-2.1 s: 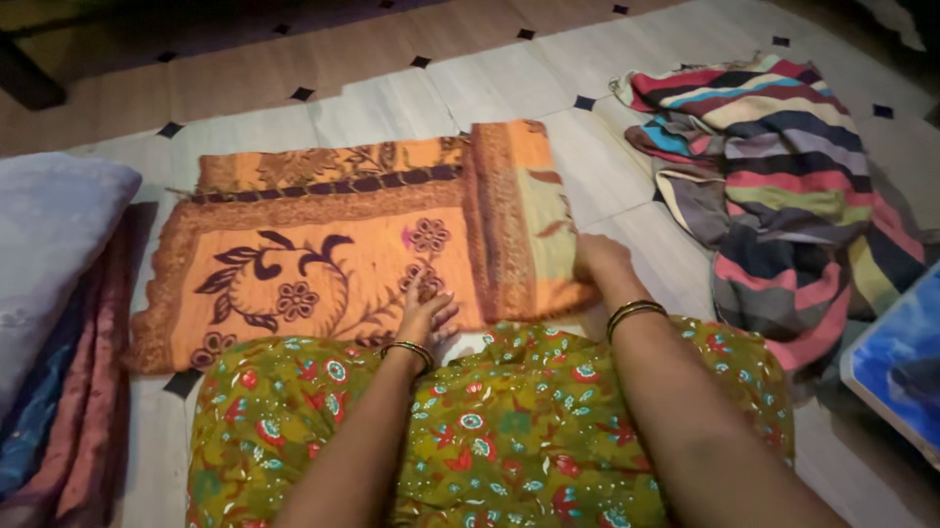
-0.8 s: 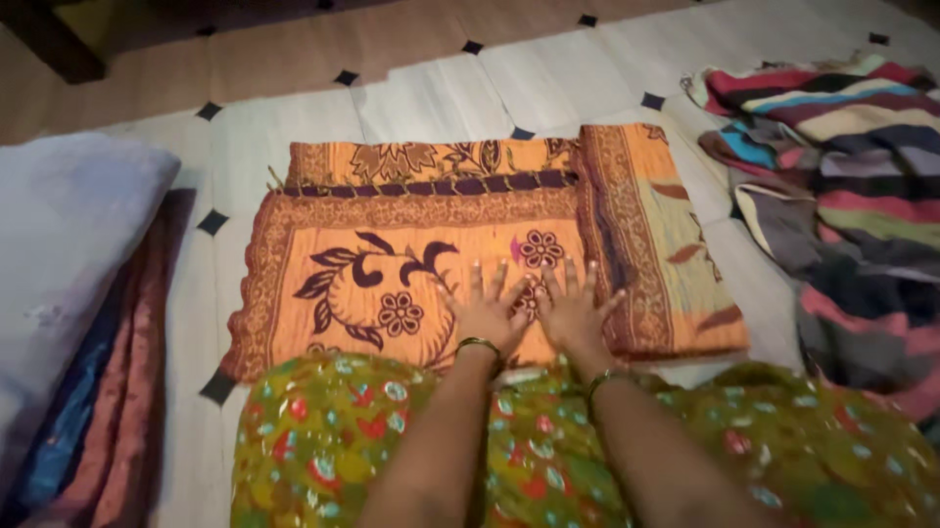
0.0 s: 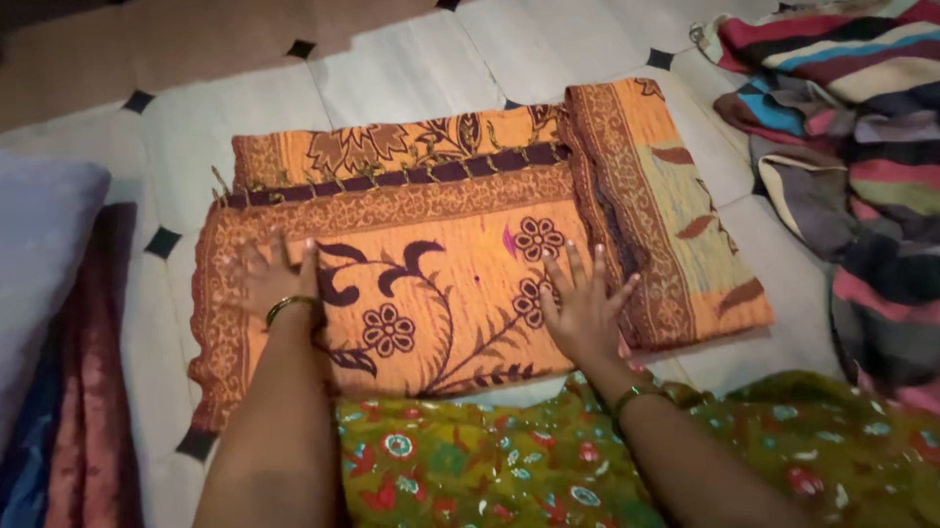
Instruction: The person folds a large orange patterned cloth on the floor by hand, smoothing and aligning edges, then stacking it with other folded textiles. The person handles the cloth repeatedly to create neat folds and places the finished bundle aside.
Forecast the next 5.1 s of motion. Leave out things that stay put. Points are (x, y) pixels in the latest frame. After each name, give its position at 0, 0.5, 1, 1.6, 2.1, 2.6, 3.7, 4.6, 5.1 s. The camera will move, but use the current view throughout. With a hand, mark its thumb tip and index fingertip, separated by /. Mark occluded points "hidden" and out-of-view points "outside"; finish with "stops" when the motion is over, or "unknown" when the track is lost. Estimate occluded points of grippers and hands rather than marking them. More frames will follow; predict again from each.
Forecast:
orange patterned cloth: (473, 249) (463, 254) (480, 222) (494, 240) (471, 255) (501, 252) (485, 253) (480, 282) (480, 290)
left hand: (320, 245)/(279, 227) (355, 288)/(304, 272) (458, 263)/(438, 243) (378, 298)/(330, 259) (406, 324)/(408, 285) (406, 282)/(374, 240) (403, 264)/(389, 226) (293, 395)/(268, 341) (404, 270)/(373, 221)
right hand: (546, 292)/(551, 257) (549, 290)/(554, 256) (555, 278)/(561, 245) (568, 294)/(584, 258) (516, 303)/(526, 268) (523, 318)/(534, 280) (517, 314)/(528, 275) (531, 357)/(540, 314) (530, 353)/(539, 310)

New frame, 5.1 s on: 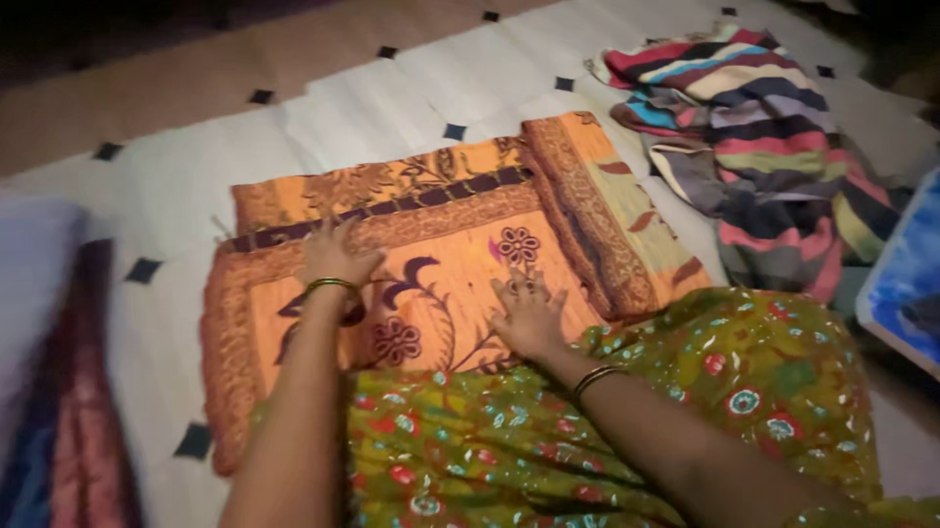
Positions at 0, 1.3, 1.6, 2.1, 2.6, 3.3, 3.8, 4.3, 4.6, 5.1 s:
orange patterned cloth: (448, 267) (450, 255) (446, 249) (441, 253) (444, 243) (426, 252) (422, 236) (439, 240) (432, 235) (467, 221)
left hand: (382, 255)/(352, 216) (358, 197)/(319, 176) (426, 210)/(412, 182) (311, 194)/(266, 183) (436, 264)/(399, 197) (405, 237)/(410, 187) (449, 255)/(425, 216) (266, 354)/(229, 335) (231, 339)/(187, 354) (314, 247)/(308, 237)
right hand: (495, 317)/(498, 282) (434, 213)/(442, 181) (437, 211)/(443, 181) (436, 213)/(440, 180) (431, 204)/(440, 172) (535, 237)/(556, 204) (524, 226)/(530, 196) (473, 310)/(469, 276) (470, 309)/(465, 276) (467, 304)/(463, 272)

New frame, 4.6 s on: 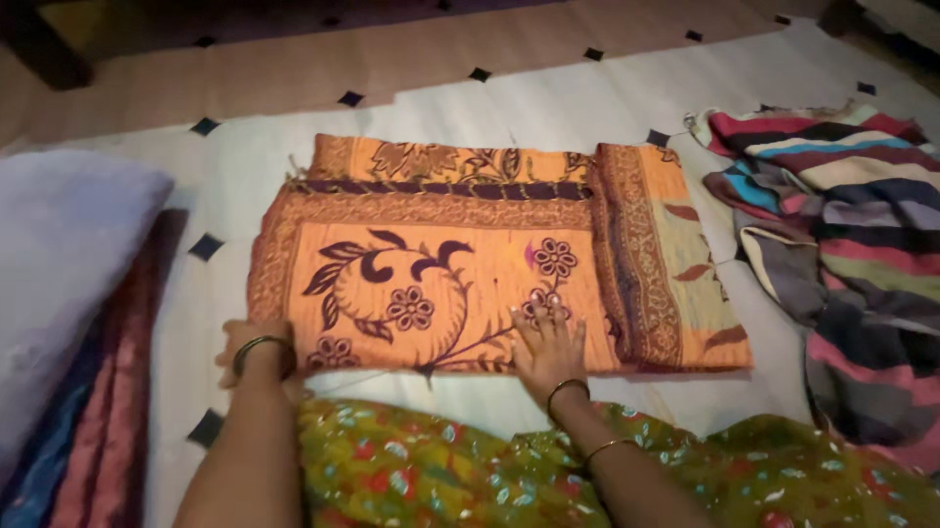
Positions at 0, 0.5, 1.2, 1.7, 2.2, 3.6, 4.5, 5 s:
orange patterned cloth: (492, 261) (530, 254) (553, 250) (555, 250) (560, 248) (567, 246) (567, 280) (566, 277)
left hand: (282, 323)/(242, 329) (376, 251)/(373, 240) (479, 325)/(485, 300) (489, 334)/(495, 303) (512, 327)/(495, 313) (531, 245)/(532, 196) (550, 403)/(536, 330) (549, 407)/(546, 348)
right hand: (516, 346)/(517, 310) (513, 340)/(517, 306) (513, 336)/(518, 307) (516, 335)/(521, 314) (519, 337)/(524, 314) (531, 342)/(545, 297) (556, 422)/(537, 387) (608, 336)/(615, 316)

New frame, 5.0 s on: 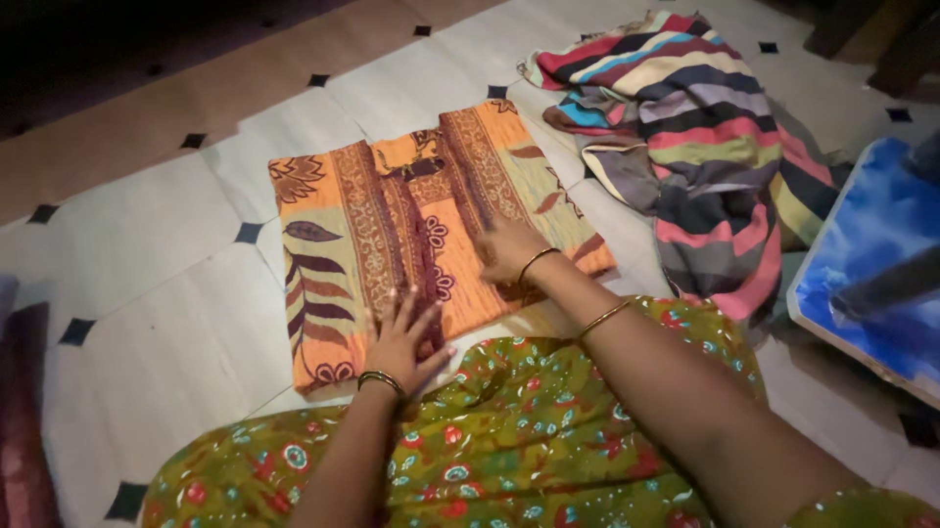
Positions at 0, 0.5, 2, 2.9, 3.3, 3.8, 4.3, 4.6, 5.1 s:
orange patterned cloth: (433, 238) (436, 227) (423, 234) (434, 209) (450, 204) (426, 225) (422, 241) (411, 238) (416, 228)
left hand: (453, 354)/(438, 306) (461, 313)/(453, 292) (427, 237)/(394, 205) (451, 139)/(437, 96) (429, 144)/(409, 113) (469, 304)/(471, 284) (461, 334)/(457, 321) (356, 310)/(336, 276) (421, 362)/(415, 295)
right hand: (487, 277)/(490, 258) (499, 258)/(505, 248) (491, 284)/(484, 268) (529, 272)/(522, 266) (504, 296)/(466, 280) (519, 261)/(514, 243) (532, 259)/(525, 242) (528, 258)/(521, 232) (484, 340)/(449, 272)

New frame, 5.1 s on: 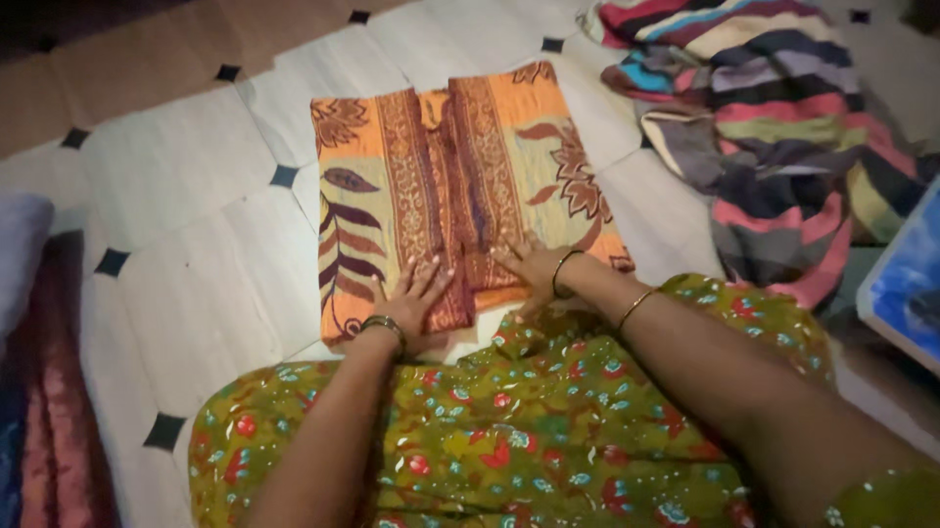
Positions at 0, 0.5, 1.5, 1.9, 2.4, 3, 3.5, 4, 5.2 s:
orange patterned cloth: (458, 202) (457, 208) (460, 208) (434, 255) (432, 230) (423, 220) (433, 213) (438, 192) (453, 186)
left hand: (454, 343)/(452, 273) (433, 274)/(430, 261) (472, 298)/(458, 254) (453, 314)/(417, 289) (499, 296)/(495, 254) (518, 310)/(492, 247) (521, 316)/(491, 240) (474, 302)/(479, 223) (505, 289)/(461, 244)
right hand: (521, 325)/(488, 251) (511, 305)/(481, 288) (497, 301)/(478, 240) (459, 359)/(448, 314) (492, 290)/(486, 244) (501, 186)/(509, 148) (524, 287)/(495, 246) (520, 248)/(510, 196) (522, 214)/(505, 176)

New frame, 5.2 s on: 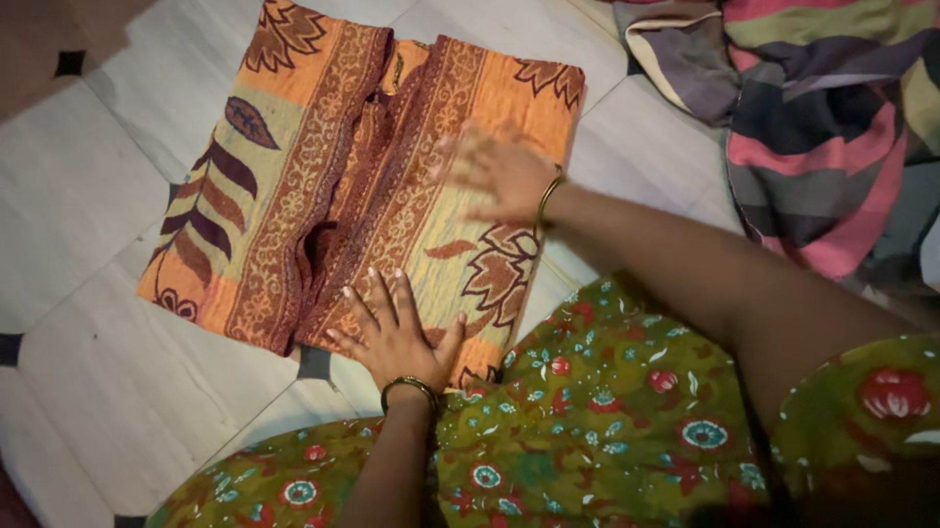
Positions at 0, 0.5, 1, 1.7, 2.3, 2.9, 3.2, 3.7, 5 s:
orange patterned cloth: (367, 202) (368, 200) (368, 204) (367, 204) (369, 229) (377, 221) (377, 227) (370, 222) (369, 220)
left hand: (459, 316)/(394, 272) (462, 323)/(398, 276) (473, 325)/(401, 278) (467, 325)/(403, 277) (461, 342)/(407, 293) (456, 277)/(411, 237) (455, 277)/(413, 234) (466, 289)/(411, 234) (463, 282)/(412, 230)
right hand: (462, 220)/(432, 173) (445, 310)/(410, 273) (493, 203)/(475, 169) (465, 235)/(436, 188) (491, 230)/(463, 180) (433, 180)/(418, 136) (419, 124)/(428, 86) (491, 205)/(462, 166) (512, 140)/(501, 100)

